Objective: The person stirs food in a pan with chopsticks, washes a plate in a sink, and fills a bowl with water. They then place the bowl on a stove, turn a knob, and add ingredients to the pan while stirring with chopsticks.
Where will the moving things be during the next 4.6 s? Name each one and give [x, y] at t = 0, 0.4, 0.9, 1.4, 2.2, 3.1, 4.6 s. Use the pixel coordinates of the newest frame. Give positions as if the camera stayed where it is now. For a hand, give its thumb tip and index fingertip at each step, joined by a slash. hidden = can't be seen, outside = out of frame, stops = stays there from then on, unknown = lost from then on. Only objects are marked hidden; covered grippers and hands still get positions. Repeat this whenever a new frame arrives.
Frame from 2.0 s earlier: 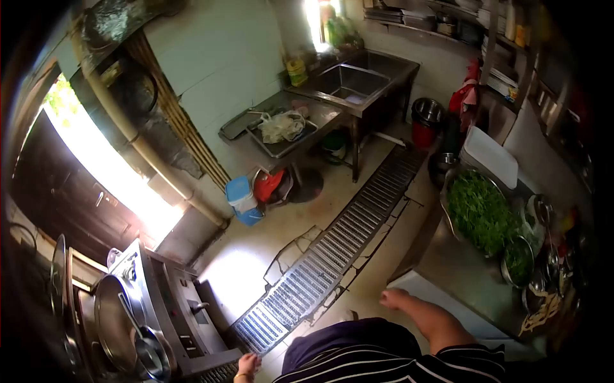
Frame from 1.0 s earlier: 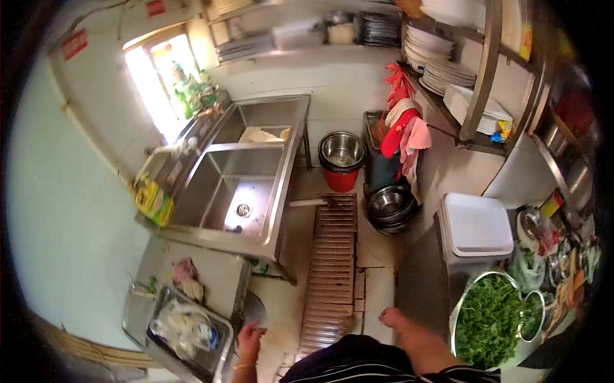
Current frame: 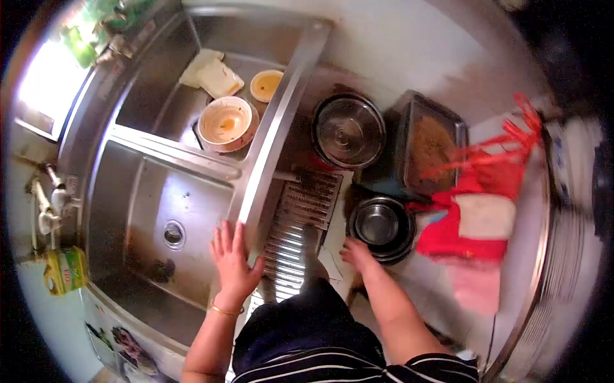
large stainless steel bowl: [348, 131] [345, 128] [351, 131] [370, 136] [154, 250] [144, 261] [144, 261]
white tap handle: [71, 185] [71, 185] [71, 185] [71, 185] [71, 185] [53, 214] [47, 288]
left hand: [259, 256]/[239, 223] [253, 231]/[239, 198] [254, 231]/[238, 200] [251, 234]/[239, 198] outside [286, 370]/[283, 378] unknown
right hand: [346, 239]/[344, 239] [351, 149]/[344, 153] [359, 153]/[354, 155] [391, 169]/[386, 165] [178, 232]/[183, 226] [65, 213]/[58, 199] [203, 314]/[193, 307]

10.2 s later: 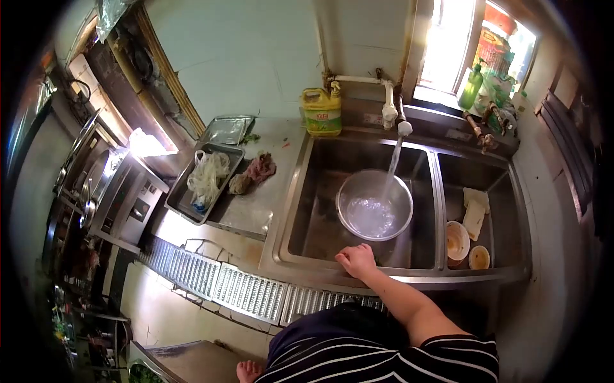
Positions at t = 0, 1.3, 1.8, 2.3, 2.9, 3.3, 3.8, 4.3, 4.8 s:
right hand: [340, 257]/[343, 257] [338, 255]/[342, 256] [337, 255]/[341, 256] [337, 254]/[342, 254] [337, 254]/[342, 255] [337, 254]/[342, 255] [338, 254]/[343, 255] [337, 255]/[342, 255] [369, 199]/[373, 195]

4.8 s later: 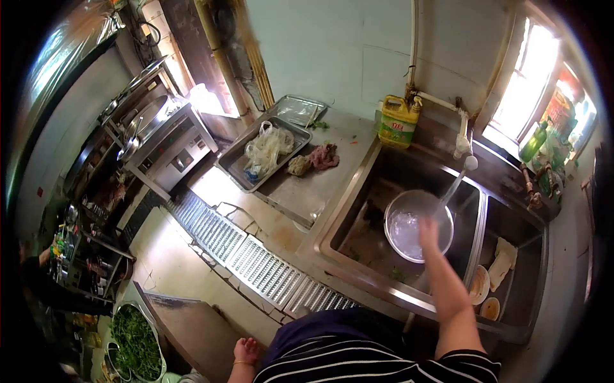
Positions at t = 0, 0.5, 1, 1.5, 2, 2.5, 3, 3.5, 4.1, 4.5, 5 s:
left hand: [242, 339]/[245, 339] [241, 347]/[243, 347] [241, 349]/[244, 350] [240, 339]/[243, 340] [241, 343]/[244, 344] [241, 342]/[244, 342] [244, 341]/[247, 342] [247, 321]/[252, 320] [268, 328]/[269, 328] [268, 334]/[270, 334] [309, 269]/[313, 265]
right hand: [420, 220]/[424, 216] [461, 168]/[460, 161] [468, 174]/[471, 153] [469, 178]/[470, 153] [472, 175]/[469, 155] [471, 167]/[470, 162] [464, 163]/[471, 157] [452, 220]/[459, 227] [432, 249]/[432, 250] [438, 238]/[440, 237] [458, 237]/[459, 230]

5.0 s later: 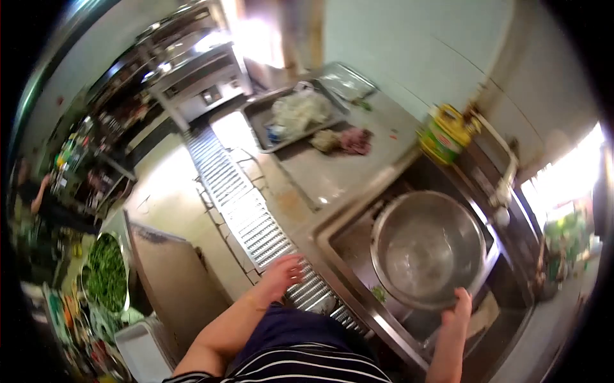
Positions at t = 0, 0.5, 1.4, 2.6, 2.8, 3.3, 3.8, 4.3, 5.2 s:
large stainless steel bowl: [428, 250] [273, 187] [127, 132] [50, 210] [47, 229] [41, 254] [38, 271] [36, 272] [31, 257]
left hand: [296, 261]/[302, 257] [216, 189]/[223, 181] [109, 155]/[109, 157] [49, 219]/[49, 223] [44, 235]/[45, 239] [40, 261]/[41, 264] [37, 277]/[38, 279] [35, 280]/[35, 281] [30, 265]/[30, 265]
right hand: [457, 289]/[460, 281] [339, 230]/[346, 217] [139, 102]/[139, 104] [53, 193]/[53, 195] [48, 211]/[49, 214] [40, 238]/[40, 239] [37, 257]/[37, 259] [35, 261]/[36, 261] [31, 249]/[32, 249]

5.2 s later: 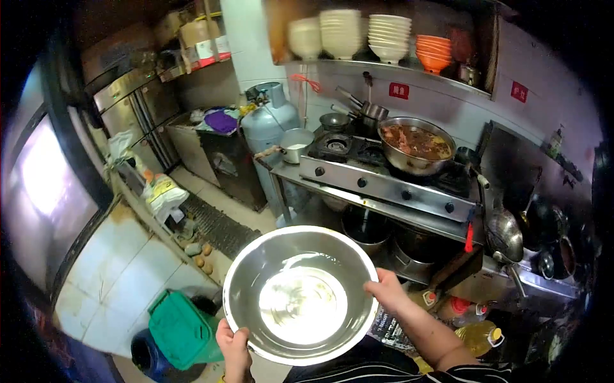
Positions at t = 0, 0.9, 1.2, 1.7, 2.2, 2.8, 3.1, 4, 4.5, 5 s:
large stainless steel bowl: [300, 295] [327, 137] [333, 130] stops
left hand: [247, 332]/[243, 320] [293, 130]/[295, 127] [303, 120]/[306, 119] [301, 129]/[304, 132] [319, 173]/[312, 172] [316, 171]/[322, 177] [317, 170]/[322, 177] [316, 170]/[320, 180] [312, 173]/[316, 183] [315, 172]/[318, 178]
right hand: [366, 286]/[362, 281] [355, 140]/[356, 139] [353, 137]/[356, 136] [360, 141]/[359, 145] [378, 215]/[377, 221] [384, 244]/[383, 248] [381, 239]/[380, 242] [409, 219]/[413, 222] [483, 219]/[494, 213] [492, 225]/[496, 227]

